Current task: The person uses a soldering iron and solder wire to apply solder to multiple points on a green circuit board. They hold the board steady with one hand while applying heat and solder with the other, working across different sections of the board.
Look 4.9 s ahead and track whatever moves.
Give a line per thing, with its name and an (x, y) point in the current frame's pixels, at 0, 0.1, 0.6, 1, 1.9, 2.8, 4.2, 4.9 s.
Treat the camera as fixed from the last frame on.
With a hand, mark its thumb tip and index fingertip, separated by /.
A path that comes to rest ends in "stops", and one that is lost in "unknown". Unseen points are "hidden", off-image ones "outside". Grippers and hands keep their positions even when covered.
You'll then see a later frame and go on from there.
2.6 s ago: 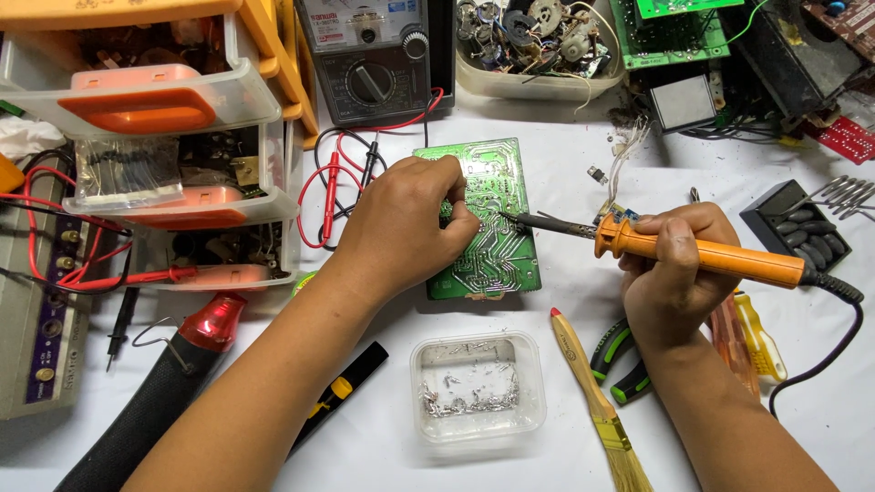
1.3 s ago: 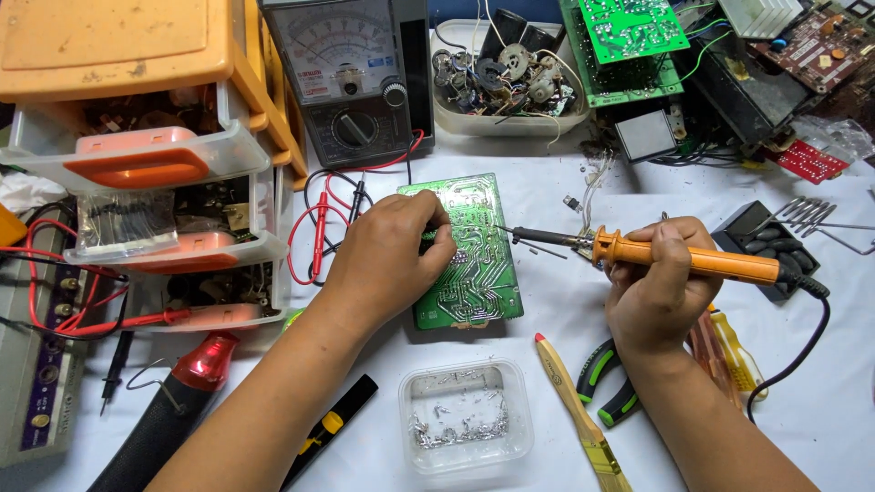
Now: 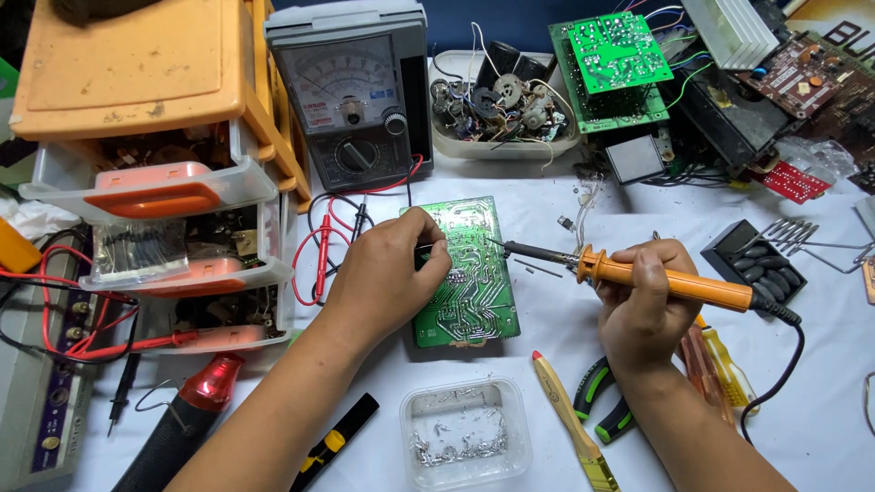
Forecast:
orange-handled soldering iron: (638, 276) (637, 274) (636, 280) (632, 280) (634, 269) (623, 275) (617, 269) (616, 277)
left hand: (441, 245)/(436, 242) (439, 245)/(436, 244) (442, 238)/(435, 238) (427, 228)/(426, 226) (427, 238)/(411, 240) (428, 254)/(420, 250) stops
right hand: (648, 252)/(620, 265) (645, 253)/(618, 267) (642, 258)/(614, 269) (640, 257)/(612, 268) (643, 247)/(620, 261) (628, 252)/(604, 267) (622, 249)/(603, 264) (621, 256)/(606, 269)

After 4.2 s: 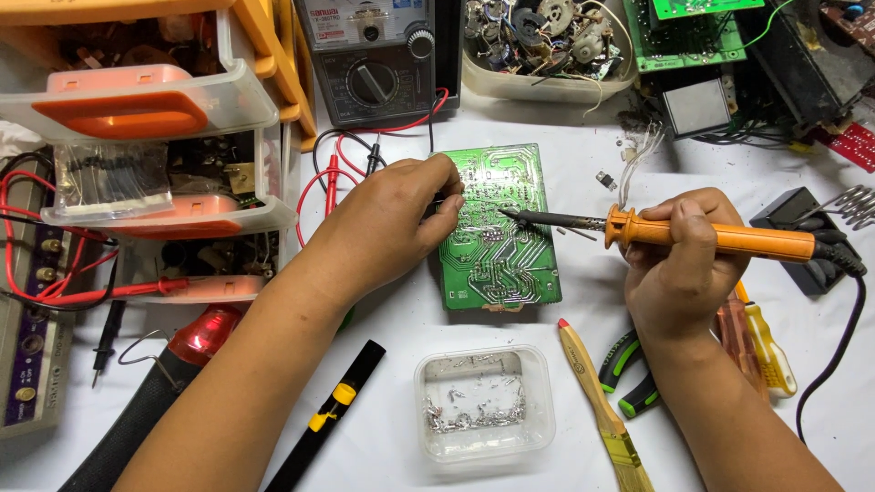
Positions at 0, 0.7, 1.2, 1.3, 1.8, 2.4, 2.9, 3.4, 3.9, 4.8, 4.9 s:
orange-handled soldering iron: (673, 234) (671, 243) (668, 247) (669, 247) (668, 244) (671, 249) (674, 251) (687, 249) (675, 252) stops
left hand: (454, 202)/(446, 197) (454, 203)/(447, 198) (455, 207)/(447, 204) (453, 207)/(448, 202) (452, 207)/(448, 200) (452, 208)/(449, 203) (454, 211)/(447, 208) (452, 214)/(447, 209) (451, 217)/(446, 209) (458, 219)/(448, 218) (459, 220)/(448, 218)
right hand: (684, 211)/(656, 227) (682, 219)/(658, 233) (682, 227)/(654, 239) (684, 228)/(656, 237) (681, 221)/(653, 235) (686, 227)/(657, 240) (688, 229)/(662, 244) (709, 226)/(676, 239) (690, 229)/(665, 246) stops

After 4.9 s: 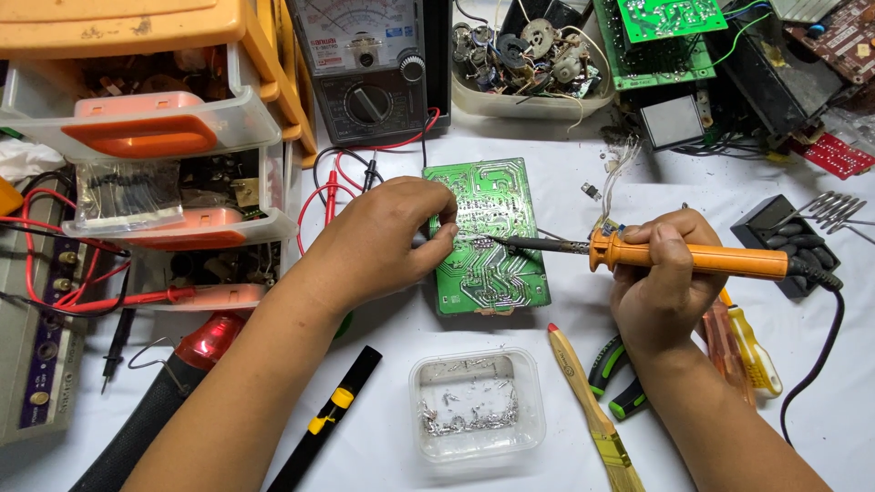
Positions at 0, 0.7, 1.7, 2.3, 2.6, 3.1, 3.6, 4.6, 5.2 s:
right hand: (664, 232)/(641, 249) (663, 233)/(640, 250) (663, 235)/(637, 251) (666, 231)/(639, 246) (655, 230)/(626, 246) (655, 230)/(623, 244) (654, 226)/(622, 240) (657, 230)/(630, 246) (657, 233)/(627, 246)

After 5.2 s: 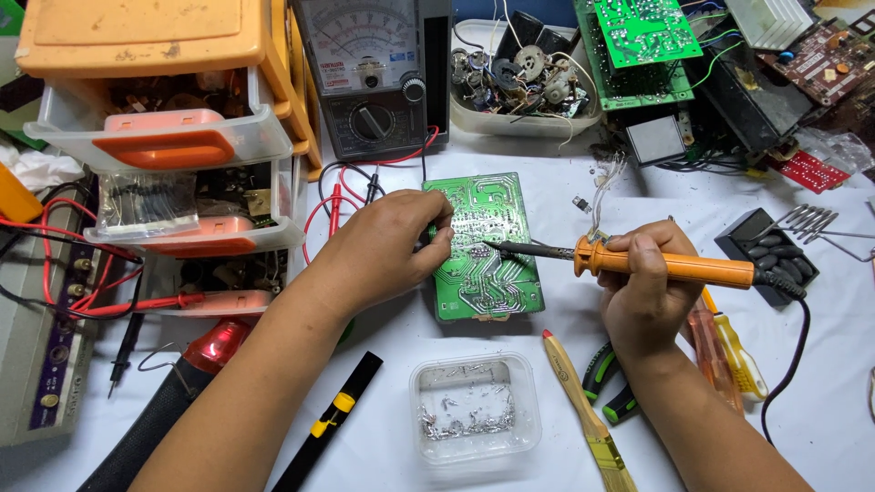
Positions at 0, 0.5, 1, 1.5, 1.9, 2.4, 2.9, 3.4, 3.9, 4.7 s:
orange-handled soldering iron: (633, 262) (656, 245) (657, 240) (653, 241) (653, 241) (652, 239) (654, 239) (655, 249) stops
left hand: (449, 229)/(448, 230) (450, 228)/(446, 230) (449, 225)/(446, 228) (450, 227)/(445, 230) (450, 225)/(445, 230) (449, 225)/(444, 230) (446, 225)/(442, 228) (443, 228)/(438, 220) (443, 212)/(433, 205) (449, 228)/(443, 219)
right hand: (643, 241)/(616, 254) (677, 222)/(645, 235) (677, 213)/(642, 225) (673, 216)/(639, 227) (675, 213)/(640, 225) (674, 214)/(639, 224) (681, 217)/(647, 222) (677, 228)/(652, 239) stops

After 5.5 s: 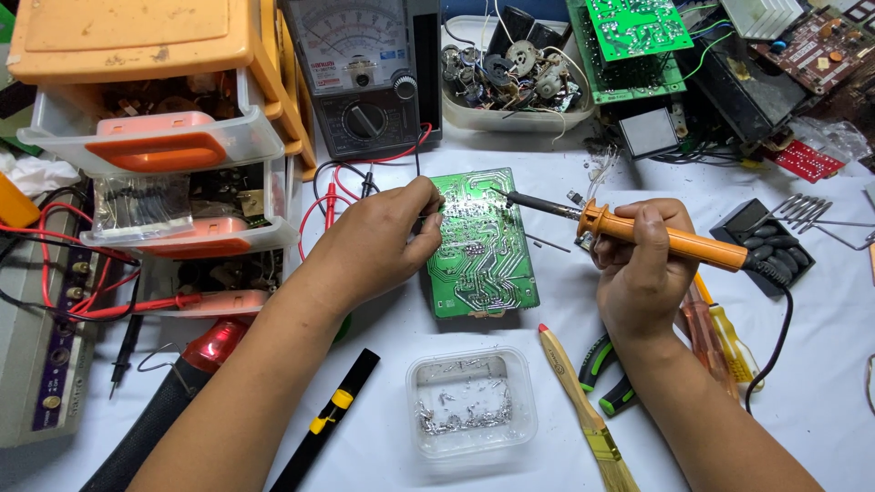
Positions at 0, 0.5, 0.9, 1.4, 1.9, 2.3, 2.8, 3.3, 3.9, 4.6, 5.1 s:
left hand: (434, 215)/(435, 216) (435, 215)/(433, 214) (443, 204)/(435, 211) (454, 204)/(445, 208) (452, 207)/(454, 205) (453, 209)/(455, 203) (454, 211)/(453, 207) (452, 199)/(449, 205) (453, 198)/(452, 202) (453, 203)/(455, 202) (455, 208)/(457, 202)
right hand: (649, 208)/(622, 215) (654, 208)/(624, 218) (659, 205)/(625, 218) (649, 210)/(618, 221) (644, 218)/(613, 233) (639, 218)/(612, 232) (640, 221)/(612, 232) (643, 222)/(613, 234) (638, 219)/(611, 233) (651, 219)/(618, 231) (649, 220)/(620, 231)

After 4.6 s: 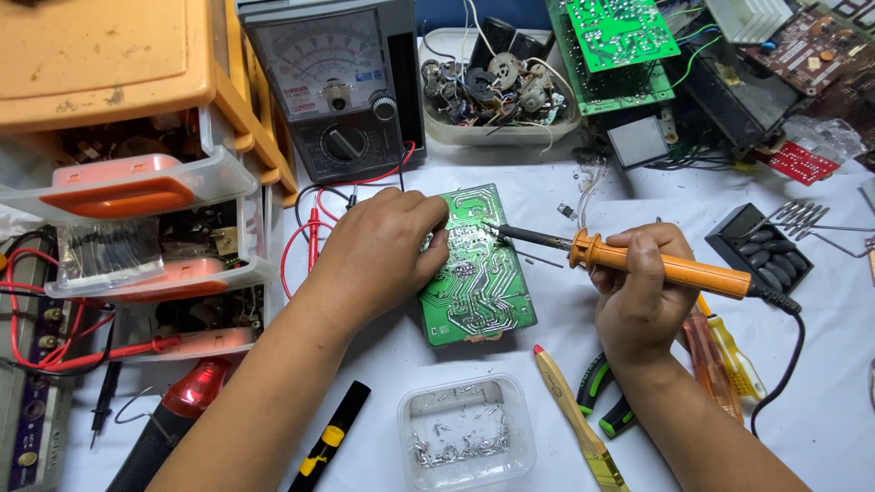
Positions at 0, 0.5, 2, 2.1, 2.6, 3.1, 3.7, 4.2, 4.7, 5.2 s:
left hand: (439, 227)/(442, 224) (442, 231)/(444, 224) (439, 227)/(438, 229) (439, 227)/(440, 228) (438, 226)/(439, 228) (441, 234)/(427, 229) (446, 232)/(428, 230) (441, 226)/(421, 221) (444, 213)/(422, 212) (447, 230)/(435, 224)
right hand: (645, 237)/(611, 248) (643, 239)/(613, 249) (637, 241)/(608, 252) (637, 242)/(607, 253) (634, 240)/(604, 254) (652, 235)/(630, 247) stops

